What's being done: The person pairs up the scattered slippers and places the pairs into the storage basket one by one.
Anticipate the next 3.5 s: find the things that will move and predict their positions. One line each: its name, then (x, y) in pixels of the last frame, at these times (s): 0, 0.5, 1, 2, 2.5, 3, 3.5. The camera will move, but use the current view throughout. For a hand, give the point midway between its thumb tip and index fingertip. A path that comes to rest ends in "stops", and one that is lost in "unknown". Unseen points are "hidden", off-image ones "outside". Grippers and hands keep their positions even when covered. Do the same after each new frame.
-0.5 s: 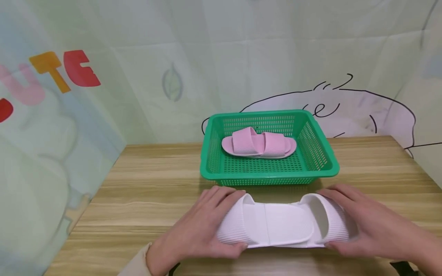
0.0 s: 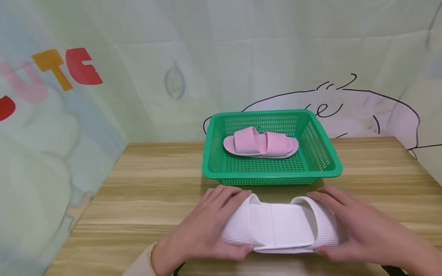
white slipper: (264, 225) (267, 225) (269, 223) (274, 226) (276, 229) (274, 224) (288, 216)
white slipper: (315, 225) (310, 223) (304, 222) (294, 226) (294, 229) (297, 226) (315, 221)
left hand: (243, 219) (247, 218) (250, 216) (260, 220) (261, 221) (258, 217) (239, 204)
right hand: (297, 223) (292, 221) (286, 219) (277, 223) (272, 228) (277, 227) (293, 221)

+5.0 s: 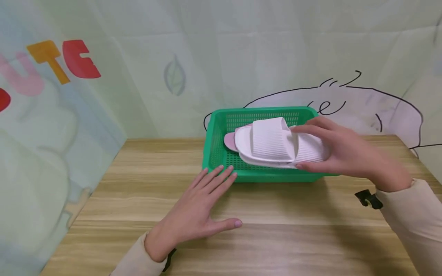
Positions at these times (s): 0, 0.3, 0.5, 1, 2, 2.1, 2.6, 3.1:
white slipper: (278, 143) (270, 142) (263, 145) (261, 153) (260, 158) stops
white slipper: (304, 147) (293, 148) (286, 149) (282, 155) (280, 160) stops
right hand: (286, 151) (275, 149) (268, 150) (266, 156) (266, 159) stops

